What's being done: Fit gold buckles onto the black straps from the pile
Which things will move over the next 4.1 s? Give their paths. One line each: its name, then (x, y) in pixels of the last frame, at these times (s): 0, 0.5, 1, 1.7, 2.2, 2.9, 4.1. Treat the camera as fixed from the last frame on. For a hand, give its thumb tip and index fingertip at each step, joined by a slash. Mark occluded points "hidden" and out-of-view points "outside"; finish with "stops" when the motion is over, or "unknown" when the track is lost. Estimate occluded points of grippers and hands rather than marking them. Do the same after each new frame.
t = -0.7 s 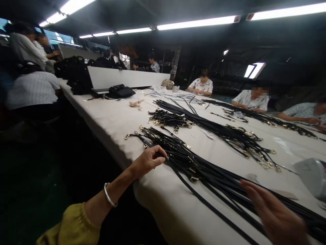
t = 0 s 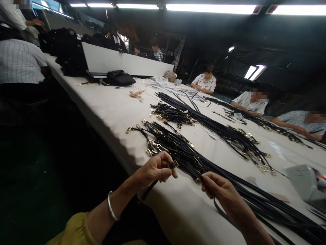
long black strap: (219, 208) (195, 181) (195, 178) (213, 237) (216, 240) (218, 236) (221, 239)
short black strap with gold buckle: (154, 182) (159, 187) (185, 183) (201, 203) (202, 201) (199, 197) (197, 188)
left hand: (174, 173)/(170, 165) (179, 174)/(183, 171) (195, 190)/(193, 184) (206, 200)/(206, 209) (203, 201)/(201, 206) (205, 199)/(206, 200) (205, 198)/(207, 194)
right hand: (202, 176)/(200, 182) (195, 179)/(193, 186) (202, 179)/(192, 164) (237, 176)/(221, 168) (220, 193)/(214, 192) (217, 198)/(212, 197) (215, 172)/(197, 165)

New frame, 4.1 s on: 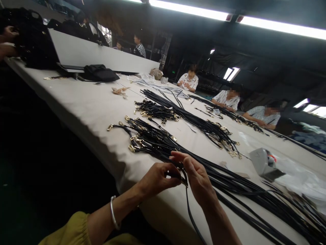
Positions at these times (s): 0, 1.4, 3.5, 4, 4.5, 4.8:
long black strap: (190, 212) (173, 209) (202, 200) (192, 195) (184, 190) (192, 220)
short black strap with gold buckle: (174, 176) (171, 177) (176, 184) (161, 166) (167, 173) (168, 172)
left hand: (181, 182)/(183, 179) (174, 176)/(174, 172) (166, 171)/(166, 171) (156, 169)/(158, 163) (160, 168)/(160, 167) (162, 173)/(164, 168)
right hand: (186, 157)/(174, 154) (172, 183)/(174, 174) (203, 176)/(201, 169) (169, 168)/(166, 165) (177, 185)/(177, 180) (177, 182)/(174, 177)

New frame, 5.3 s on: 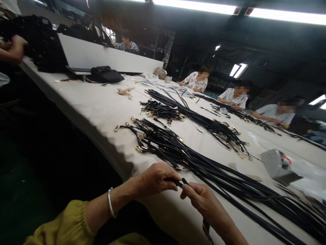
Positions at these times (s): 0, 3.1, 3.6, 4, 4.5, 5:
bunch of long black straps with gold clasps: (195, 118) (195, 118) (203, 118) (208, 122) (204, 134) (202, 134)
left hand: (180, 192)/(181, 182) (176, 132)/(168, 132) (208, 123)/(211, 118) (216, 126)/(214, 123) (206, 140)/(213, 141) (196, 141)/(197, 142)

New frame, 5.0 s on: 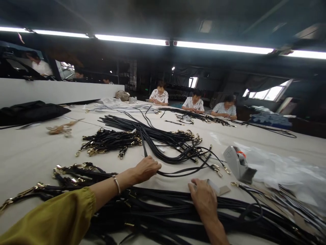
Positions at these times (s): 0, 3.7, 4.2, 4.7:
long black strap: (171, 175) outside outside (129, 232)
left hand: (155, 170)/(156, 171) (19, 225)/(42, 212) outside/(86, 240) (116, 208)/(118, 207)

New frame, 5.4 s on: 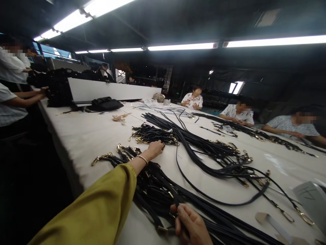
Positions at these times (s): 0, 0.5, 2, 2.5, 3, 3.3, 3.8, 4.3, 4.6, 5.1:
long black strap: (178, 208) (179, 210) (182, 217) (185, 206) outside (174, 241) outside outside outside outside
short black strap with gold buckle: hidden hidden (160, 176) outside outside outside outside outside outside outside
left hand: (165, 150)/(163, 147) (167, 153)/(164, 154) (162, 186)/(160, 179) (119, 227)/(136, 195) (124, 230)/(140, 207) outside/(152, 222) outside/(159, 229) outside outside outside
right hand: (178, 205)/(171, 211) (180, 205)/(175, 208) (180, 210)/(175, 210) (183, 209)/(181, 200) (198, 202)/(197, 191) (169, 239)/(170, 240) (156, 237)/outside (159, 229)/(161, 212) (204, 223)/(182, 209) (233, 234)/(221, 215)

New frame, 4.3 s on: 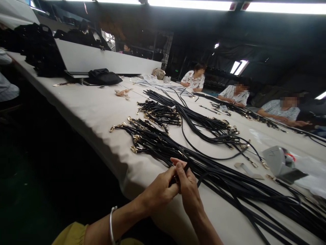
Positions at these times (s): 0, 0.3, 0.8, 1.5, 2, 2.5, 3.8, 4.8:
long black strap: (199, 182) (195, 175) (204, 181) (203, 184) (201, 183) (209, 185) (177, 183) (195, 201)
short black strap with gold buckle: (172, 182) (170, 194) (170, 195) (165, 197) (163, 197) (180, 182) (176, 188) (170, 179)
left hand: (181, 187)/(188, 174) (185, 177)/(187, 184) (183, 188)/(185, 188) (183, 189)/(190, 180) (182, 188)/(191, 182) (186, 182)/(190, 174) (193, 186)/(191, 165) (179, 184)/(179, 178)
right hand: (178, 164)/(175, 159) (207, 160)/(192, 155) (225, 164)/(218, 156) (200, 180)/(198, 178) (208, 179)/(200, 179) (198, 182)/(191, 179) (188, 181)/(190, 164) (190, 174)/(194, 186)

